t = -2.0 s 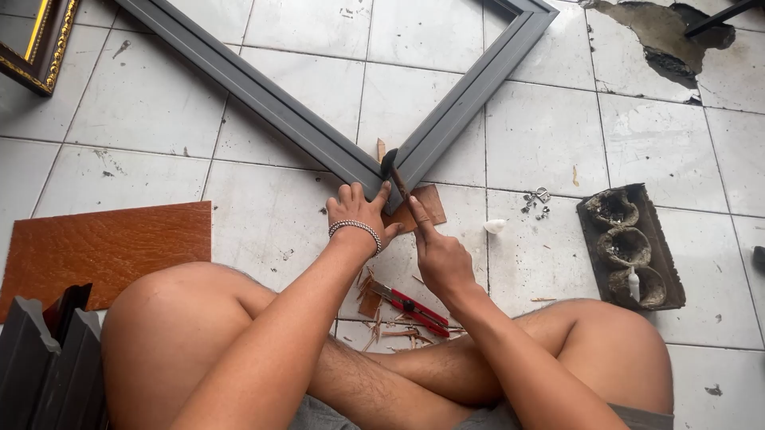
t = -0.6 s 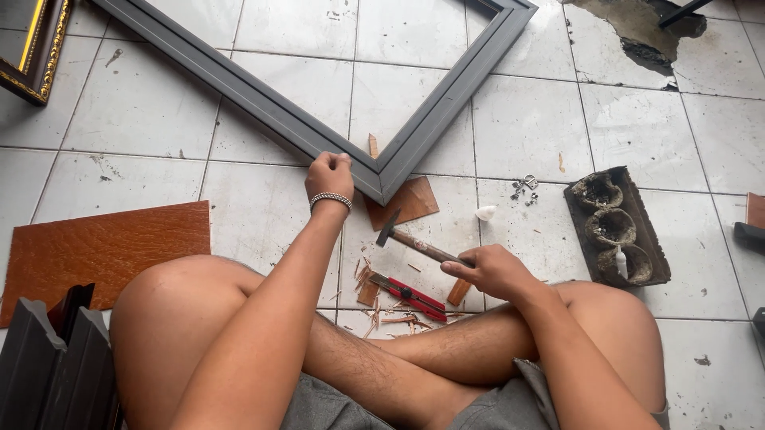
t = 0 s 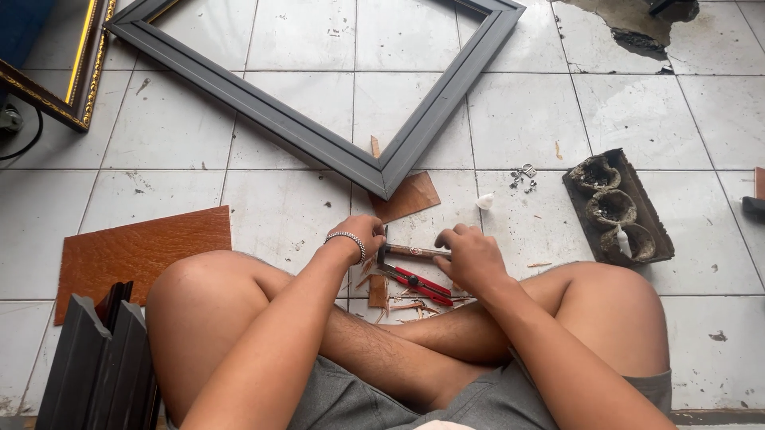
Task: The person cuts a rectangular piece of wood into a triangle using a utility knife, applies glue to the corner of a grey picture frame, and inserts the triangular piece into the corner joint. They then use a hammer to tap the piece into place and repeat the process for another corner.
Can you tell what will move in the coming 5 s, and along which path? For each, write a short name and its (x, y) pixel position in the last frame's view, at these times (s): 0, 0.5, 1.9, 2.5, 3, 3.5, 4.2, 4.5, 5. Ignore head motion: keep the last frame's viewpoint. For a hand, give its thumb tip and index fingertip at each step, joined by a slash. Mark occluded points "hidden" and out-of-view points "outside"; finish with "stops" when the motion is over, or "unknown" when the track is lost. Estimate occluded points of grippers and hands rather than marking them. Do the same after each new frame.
red utility knife: (418, 283) (405, 264) (221, 183) (222, 179) (231, 184) (274, 226) (269, 157) (255, 146) (243, 196)
large brown plywood sheet: (143, 254) (143, 254) (168, 212) (174, 203) (177, 207) (165, 200) (165, 198) (122, 193) (86, 234)
left hand: (379, 239)/(380, 241) (280, 199)/(278, 197) (217, 224)/(174, 196) (212, 229)/(172, 201) (210, 231)/(170, 200) (203, 219)/(162, 196) (169, 189)/(156, 180) (124, 153)/(123, 165) (153, 172)/(126, 164)
right hand: (440, 259)/(441, 246) (402, 286)/(406, 281) (192, 188)/(220, 190) (201, 184)/(221, 186) (214, 194)/(234, 195) (248, 234)/(273, 239) (231, 162)/(244, 175) (202, 155)/(214, 164) (186, 204)/(216, 206)

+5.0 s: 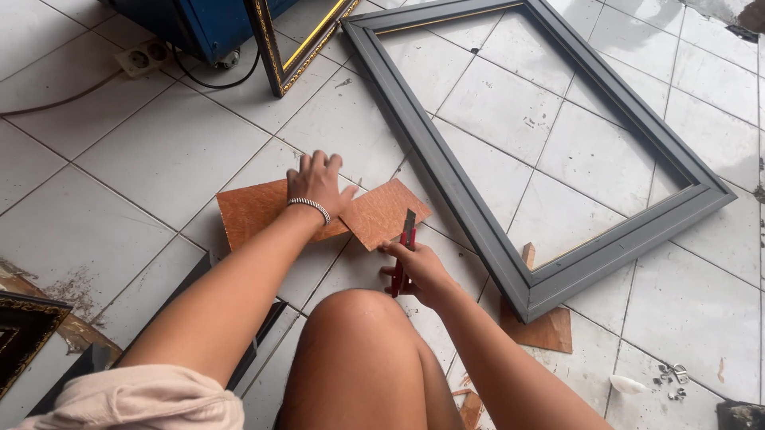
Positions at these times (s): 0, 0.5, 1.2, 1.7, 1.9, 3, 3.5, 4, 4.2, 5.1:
red utility knife: (405, 247) (422, 222) (385, 203) (383, 203) (383, 204) (427, 249) (428, 227) (440, 219) (438, 242) (395, 205)
large brown plywood sheet: (275, 211) (267, 198) stops
small square plywood piece: hidden hidden hidden hidden hidden hidden hidden (328, 199) (321, 214) (315, 216)
small brown plywood piece: (385, 214) (377, 213) (382, 213) (379, 214) (380, 214) (382, 236) (378, 228) (409, 214) (410, 227) (399, 215)
left hand: (352, 188)/(336, 168) (360, 249)/(358, 202) (369, 244)/(362, 208) (366, 244)/(361, 210) (366, 244)/(361, 211) (365, 263)/(363, 223) (357, 227)/(351, 217) (323, 175)/(325, 191) (324, 192)/(301, 186) (387, 248)/(380, 232)
right hand: (382, 244)/(391, 251) (415, 226)/(414, 238) (382, 212)/(393, 222) (379, 212)/(389, 222) (379, 212)/(389, 223) (411, 256)/(424, 266) (404, 237)/(416, 243) (415, 224)/(427, 231) (421, 234)/(431, 241) (383, 203)/(393, 214)

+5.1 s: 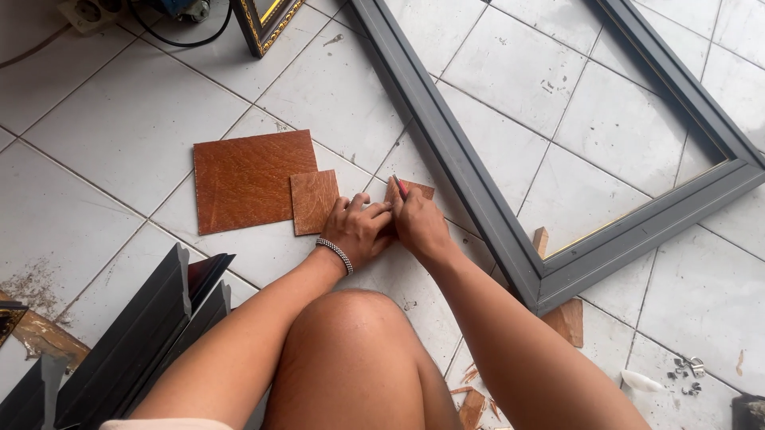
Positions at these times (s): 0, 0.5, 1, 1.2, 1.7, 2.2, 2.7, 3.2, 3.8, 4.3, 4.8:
red utility knife: (402, 190) (398, 189) (419, 238) (429, 265) (470, 282) (429, 216) (410, 197) (406, 198) (425, 256) (475, 331) (681, 409)
small brown plywood piece: (406, 201) (408, 199) (404, 212) (404, 210) (410, 206) (405, 220) (399, 208) (397, 210) (410, 220) (417, 238) (601, 380)
left hand: (393, 238)/(385, 219) (393, 235)/(384, 216) (392, 234)/(382, 216) (391, 233)/(383, 215) (387, 196)/(392, 195) (387, 233)/(386, 214) (403, 229)/(387, 216) (398, 223)/(385, 216) (393, 232)/(381, 216) (388, 243)/(410, 221) (586, 373)/(586, 357)
right hand: (388, 189)/(399, 200) (397, 203)/(406, 207) (419, 255)/(427, 261) (431, 281)/(436, 286) (461, 294)/(456, 289) (426, 222)/(432, 230) (406, 203)/(414, 212) (402, 206)/(411, 216) (426, 270)/(433, 279) (470, 343)/(474, 350) (638, 410)/(661, 386)

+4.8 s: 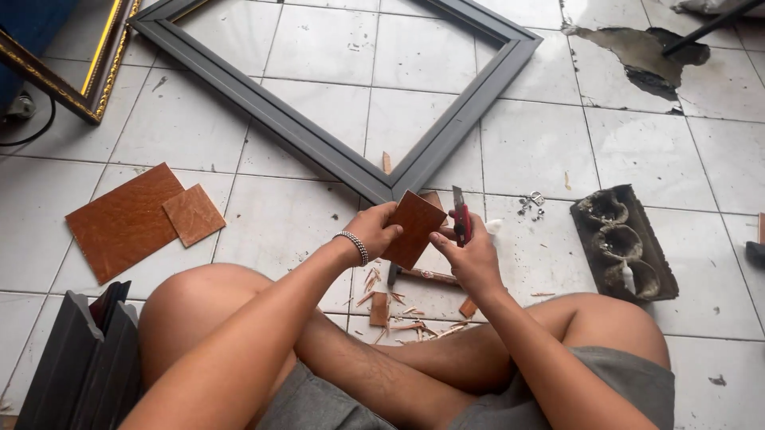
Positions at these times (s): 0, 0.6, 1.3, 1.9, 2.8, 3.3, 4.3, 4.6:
red utility knife: (461, 219) (478, 225) (463, 267) (492, 247) (439, 261) (455, 254) (439, 284) (442, 283)
small brown plywood piece: (412, 229) (438, 243) (389, 277) (398, 244) (402, 242) (412, 252) (392, 250) (394, 252)
triangular plywood piece: hidden hidden (439, 270) (471, 261) stops
left hand: (402, 230)/(404, 221) (430, 240)/(423, 238) (397, 263)/(384, 270) (392, 256)/(388, 240) (395, 251)/(395, 241) (413, 259)/(406, 248) (389, 243)/(400, 261) (391, 253)/(403, 266)
right hand: (431, 233)/(452, 212) (454, 233)/(466, 246) (448, 266)/(455, 272) (491, 262)/(495, 248) (433, 268)/(446, 280) (448, 255)/(443, 264) (435, 284)/(447, 295) (438, 284)/(449, 296)

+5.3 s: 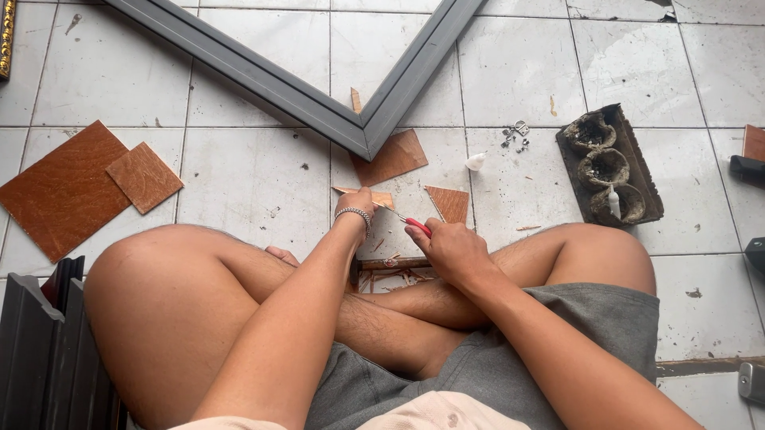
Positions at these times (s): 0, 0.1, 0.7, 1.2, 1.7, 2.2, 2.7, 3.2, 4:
red utility knife: (415, 225) (414, 223) (415, 212) (412, 188) (420, 222) (416, 221) (417, 221) (415, 223) (410, 212)
right hand: (411, 227)/(428, 242) (411, 226)/(429, 241) (421, 205)/(428, 236) (392, 209)/(399, 208) (415, 221)/(433, 245) (412, 221)/(430, 244) (411, 220)/(430, 247) (410, 223)/(429, 247) (405, 209)/(424, 232)

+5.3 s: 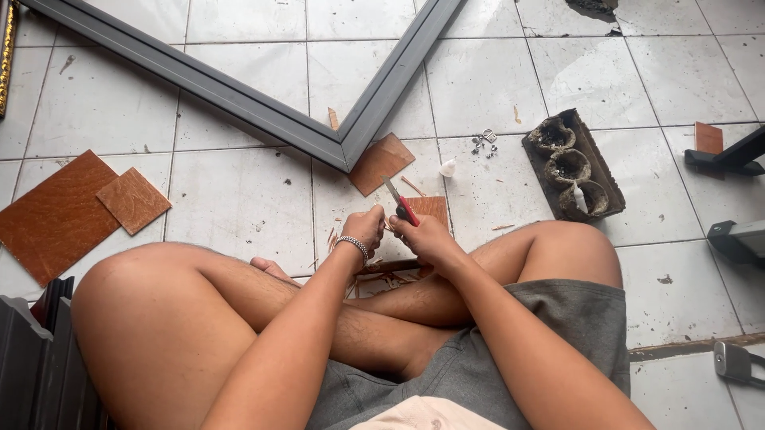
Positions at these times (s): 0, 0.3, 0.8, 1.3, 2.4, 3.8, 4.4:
red utility knife: (405, 208) (403, 209) (401, 201) (395, 232) stops
small brown plywood piece: (385, 225) (383, 219) (367, 215) (356, 207) (357, 208) (363, 214) (365, 214)
left hand: (381, 215)/(380, 228) (382, 214)/(385, 223) (376, 197)/(373, 223) (346, 200)/(365, 219) (350, 202)/(371, 221) (362, 211)/(368, 226) (364, 212)/(368, 226)
right hand: (393, 217)/(401, 235) (380, 229)/(387, 216) (384, 214)/(388, 218) (389, 233)/(405, 245) (391, 235)/(410, 247) (390, 241)/(408, 256) (390, 237)/(410, 250)

